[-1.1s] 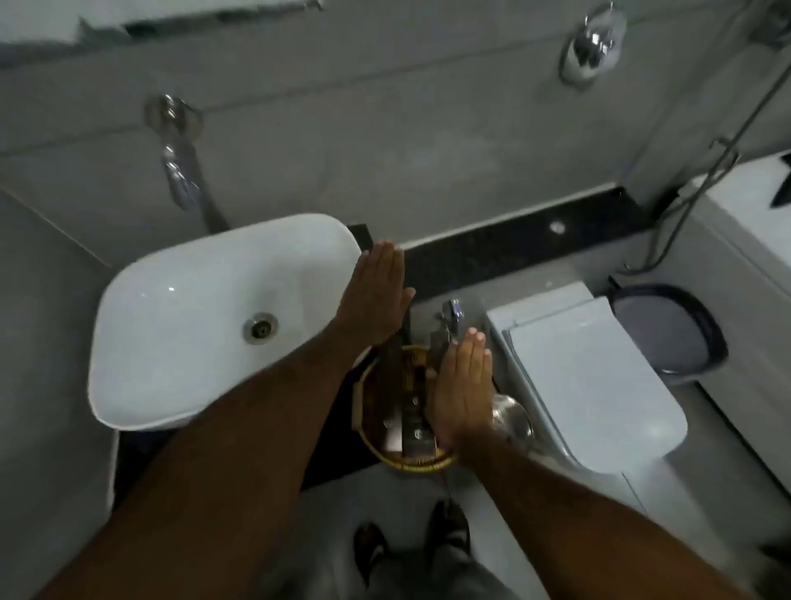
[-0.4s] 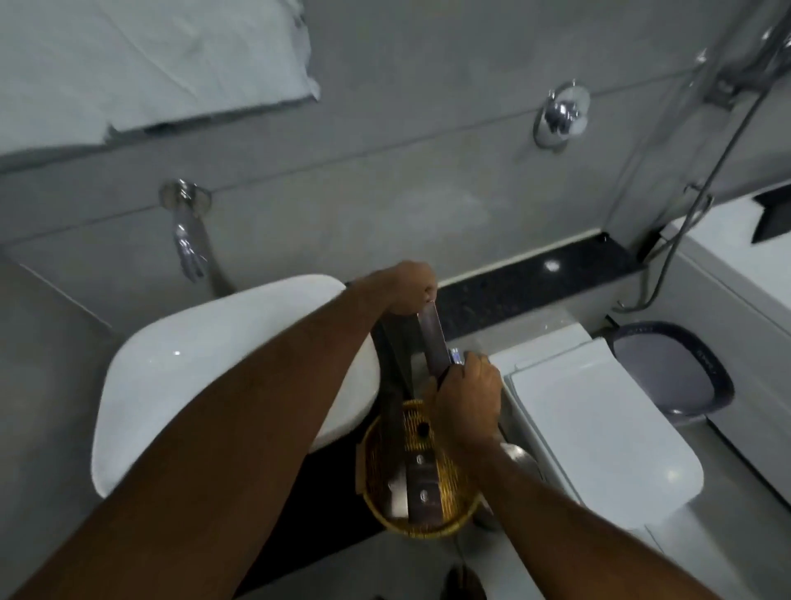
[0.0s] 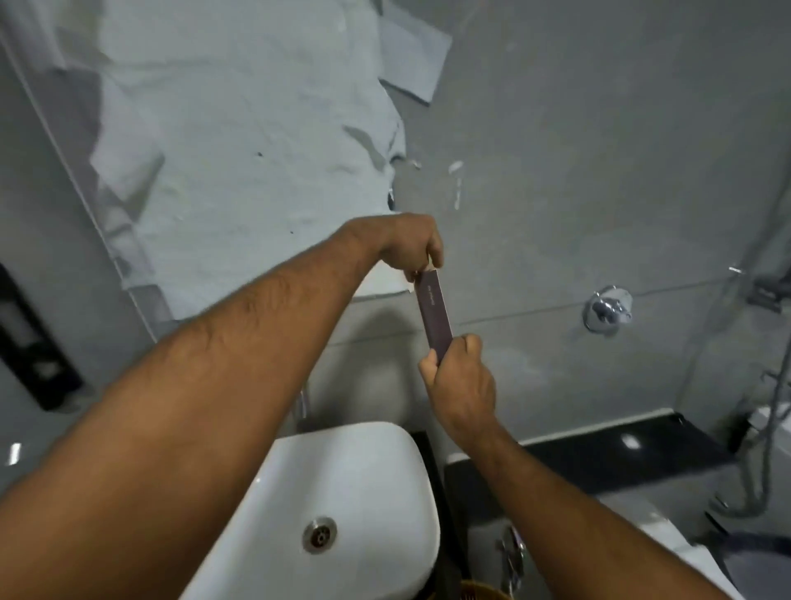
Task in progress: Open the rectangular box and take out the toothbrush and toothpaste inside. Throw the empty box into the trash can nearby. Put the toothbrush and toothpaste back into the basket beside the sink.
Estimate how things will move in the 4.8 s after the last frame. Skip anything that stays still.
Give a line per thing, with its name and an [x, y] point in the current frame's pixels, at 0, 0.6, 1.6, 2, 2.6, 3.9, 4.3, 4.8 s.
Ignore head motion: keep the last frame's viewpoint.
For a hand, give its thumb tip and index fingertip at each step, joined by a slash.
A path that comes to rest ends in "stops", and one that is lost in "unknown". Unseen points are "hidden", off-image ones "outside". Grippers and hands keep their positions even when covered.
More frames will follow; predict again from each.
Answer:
long dark brown box: [434, 314] [367, 254] [436, 299] [596, 445] outside hidden hidden hidden
white toothbrush: hidden hidden [325, 355] [529, 451] outside [450, 561] outside outside
small toothpaste tube: hidden hidden [339, 385] [545, 475] outside [465, 563] outside outside
left hand: [416, 264]/[435, 272] [332, 244]/[338, 252] [333, 374]/[350, 376] [546, 484]/[551, 489] outside [480, 567]/[478, 579] outside outside
right hand: [430, 351]/[450, 356] [419, 246]/[416, 240] [463, 347]/[461, 329] [592, 495]/[595, 467] outside outside [565, 581]/[560, 588] [501, 591]/[506, 586]

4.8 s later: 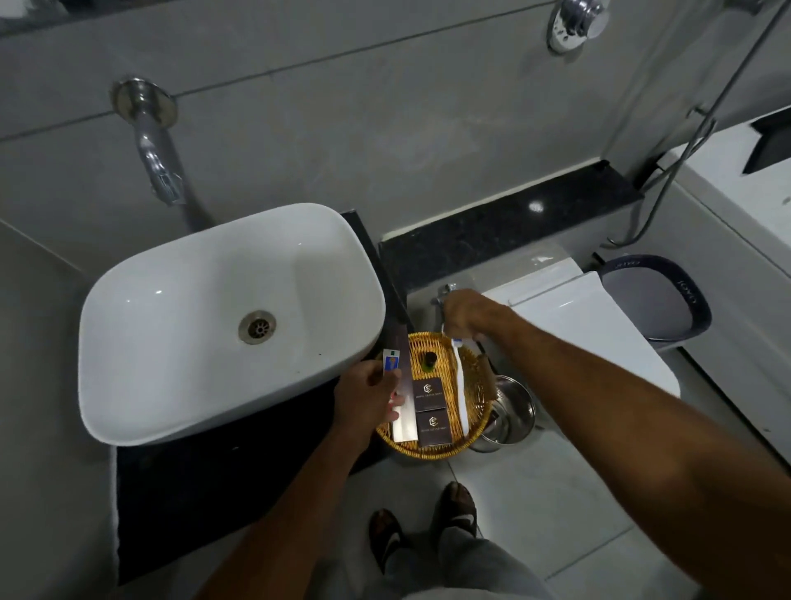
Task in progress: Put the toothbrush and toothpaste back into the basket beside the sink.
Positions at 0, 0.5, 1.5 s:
small toothpaste tube: [392, 372] [397, 378] [475, 371]
left hand: [396, 370]/[396, 372] [402, 377]/[401, 376] [428, 362]/[421, 363]
right hand: [447, 335]/[451, 330] [437, 334]/[445, 331] [489, 353]/[490, 357]

